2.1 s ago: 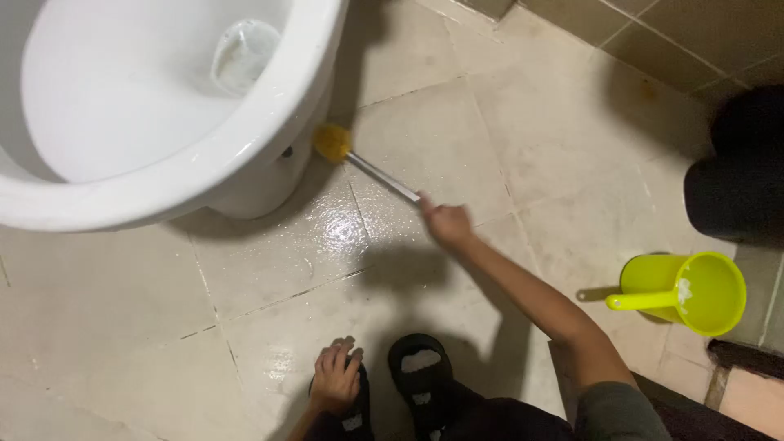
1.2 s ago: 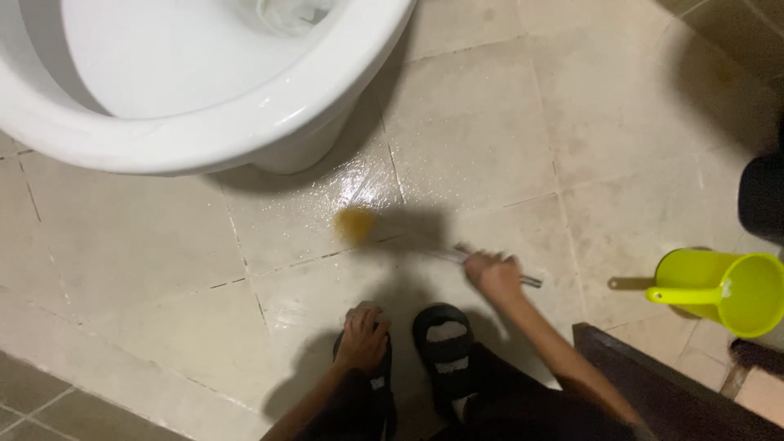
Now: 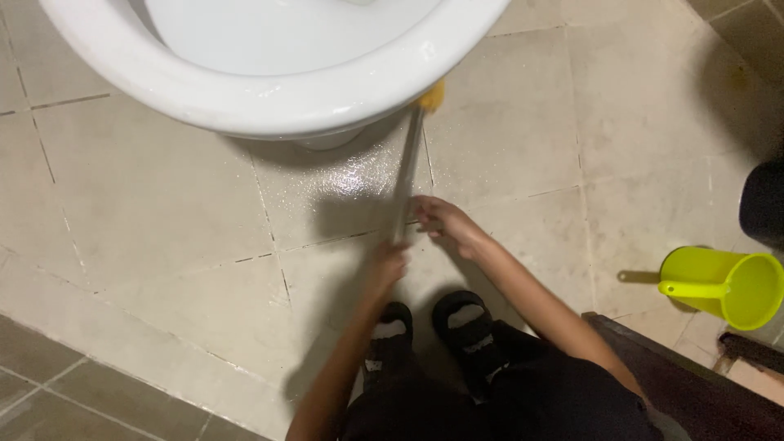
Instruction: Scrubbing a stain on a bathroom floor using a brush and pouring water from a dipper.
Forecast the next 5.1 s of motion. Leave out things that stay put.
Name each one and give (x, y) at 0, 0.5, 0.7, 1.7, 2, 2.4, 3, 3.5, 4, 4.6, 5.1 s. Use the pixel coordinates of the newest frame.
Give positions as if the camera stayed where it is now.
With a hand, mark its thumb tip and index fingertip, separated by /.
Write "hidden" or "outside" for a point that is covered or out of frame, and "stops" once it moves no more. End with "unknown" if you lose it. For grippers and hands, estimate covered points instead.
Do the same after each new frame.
yellow toilet brush with metal handle: (408, 172) (336, 239) (351, 246) (354, 293) (290, 304) (344, 317) (370, 273) (385, 274) (362, 280) (437, 209) (575, 194)
left hand: (406, 254)/(408, 249) (340, 316)/(338, 324) (353, 312)/(347, 320) (346, 355)/(339, 360) (318, 370)/(328, 377) (326, 380)/(317, 378) (348, 323)/(334, 332) (359, 322)/(347, 319) (336, 326)/(325, 330) (425, 284)/(416, 284) (397, 320)/(391, 294)
right hand: (424, 202)/(407, 212) (475, 248)/(459, 251) (473, 249)/(459, 251) (470, 249)/(457, 251) (471, 248)/(458, 250) (466, 249)/(455, 251) (476, 248)/(461, 250) (476, 244)/(462, 246) (467, 248)/(454, 249) (415, 269)/(410, 283) (547, 244)/(556, 227)

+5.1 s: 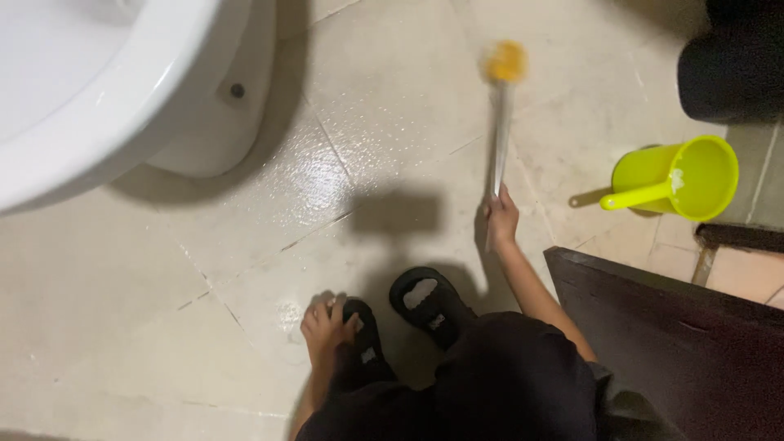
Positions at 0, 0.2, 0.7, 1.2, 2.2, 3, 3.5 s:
yellow toilet brush with metal handle: (500, 141) (460, 232) (512, 239) (520, 231) (541, 177) (419, 164) (387, 99)
right hand: (488, 199)/(493, 179) (495, 272)/(492, 253) (534, 295)/(536, 285) (524, 290)/(528, 277) (521, 223)/(521, 213) (449, 195)/(458, 195) (414, 151)/(421, 144)

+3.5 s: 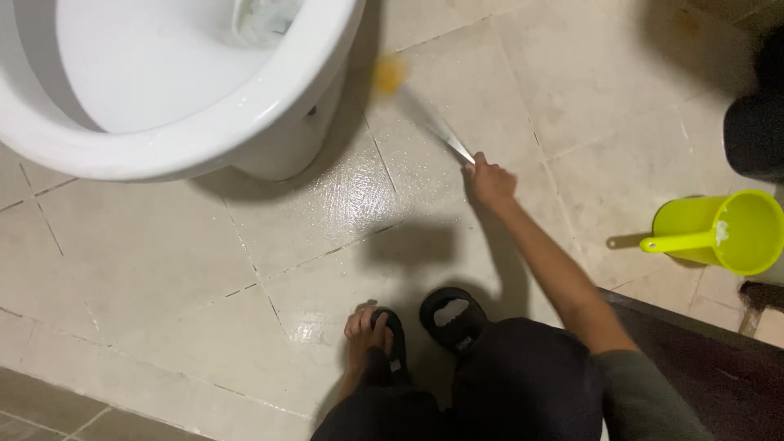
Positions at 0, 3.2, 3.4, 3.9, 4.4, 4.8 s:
yellow toilet brush with metal handle: (439, 126) (437, 100) (530, 41) (507, 68) (433, 122) (447, 101)
left hand: (388, 327)/(384, 313) (377, 379)/(389, 369) (370, 367)/(379, 360) (366, 366)/(373, 355) stops
right hand: (460, 175)/(467, 170) (495, 123)/(494, 108) (513, 105)/(520, 88) (510, 132)/(514, 118) (486, 150)/(479, 134) (485, 138)/(491, 117)

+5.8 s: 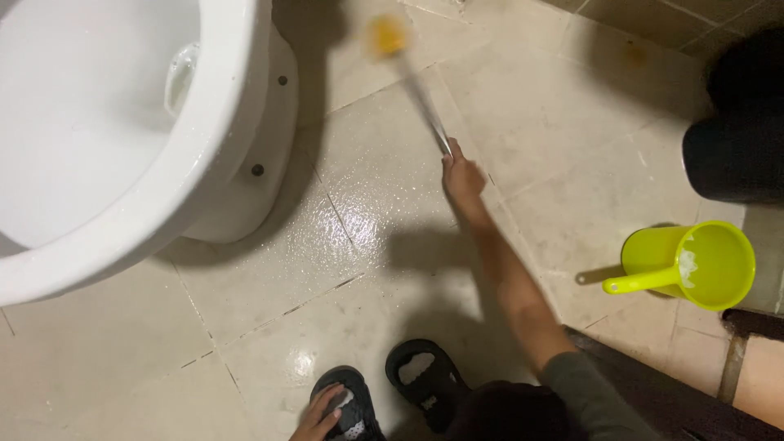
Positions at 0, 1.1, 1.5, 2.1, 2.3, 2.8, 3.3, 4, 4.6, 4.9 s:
yellow toilet brush with metal handle: (424, 105) (410, 153) (500, 121) (451, 148) (475, 101) (501, 137) (512, 103) (496, 132) (487, 140) (489, 136)
left hand: (342, 409)/(343, 386) (329, 399)/(329, 382) (328, 403)/(328, 387) (306, 378)/(309, 346) (324, 384)/(328, 353) (336, 379)/(336, 355) (333, 383)/(337, 359) (339, 375)/(340, 353) (334, 382)/(337, 363) (332, 379)/(334, 361)
right hand: (436, 160)/(441, 143) (448, 201)/(455, 179) (492, 180)/(511, 154) (442, 201)/(440, 210) (459, 164)/(456, 180) (540, 146)/(528, 171) (549, 133)/(540, 153) (525, 147)/(515, 169) (521, 150)/(501, 173) (524, 164)/(504, 179)

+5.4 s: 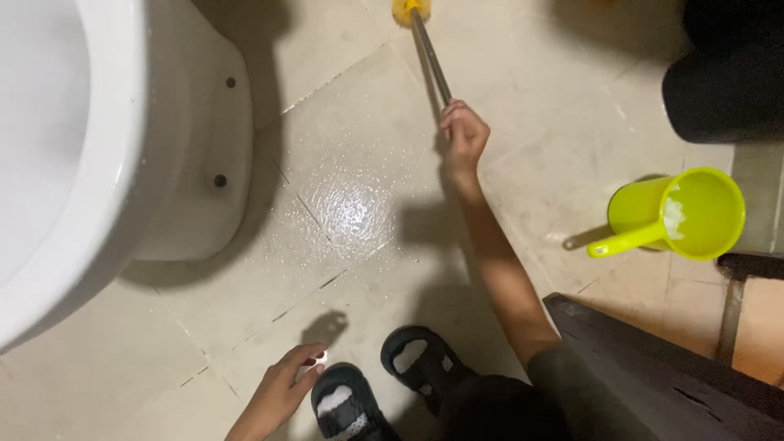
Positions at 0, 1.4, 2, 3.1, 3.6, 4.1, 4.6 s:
yellow toilet brush with metal handle: (434, 64) (465, 101) (478, 87) (485, 132) (485, 67) (511, 122) (526, 109)
right hand: (461, 125)/(452, 149) (504, 118)/(489, 142) (507, 116)/(488, 137) (532, 149)/(511, 165) (521, 104)/(503, 115) (559, 141)/(538, 144) (579, 161)/(552, 167)

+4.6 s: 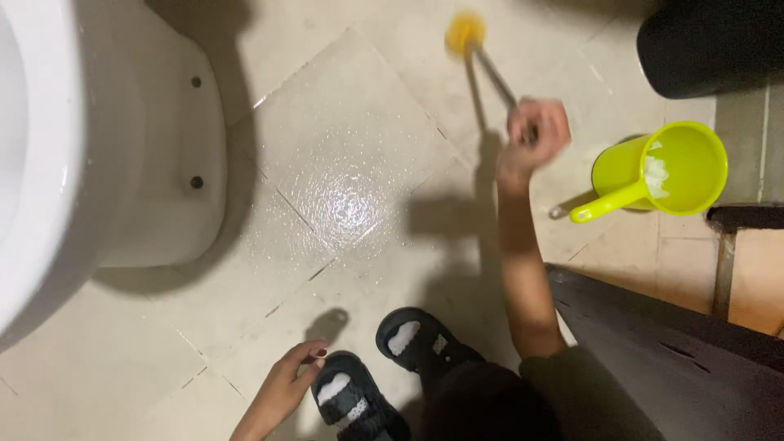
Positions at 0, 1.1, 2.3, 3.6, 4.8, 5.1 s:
yellow toilet brush with metal handle: (496, 81) (512, 97) (535, 101) (466, 160) (438, 103) (419, 153)
right hand: (554, 128)/(529, 138) (560, 146)/(539, 148) (578, 155)/(552, 159) (526, 189)/(497, 200) (468, 128)/(474, 129) (474, 157)/(467, 163)

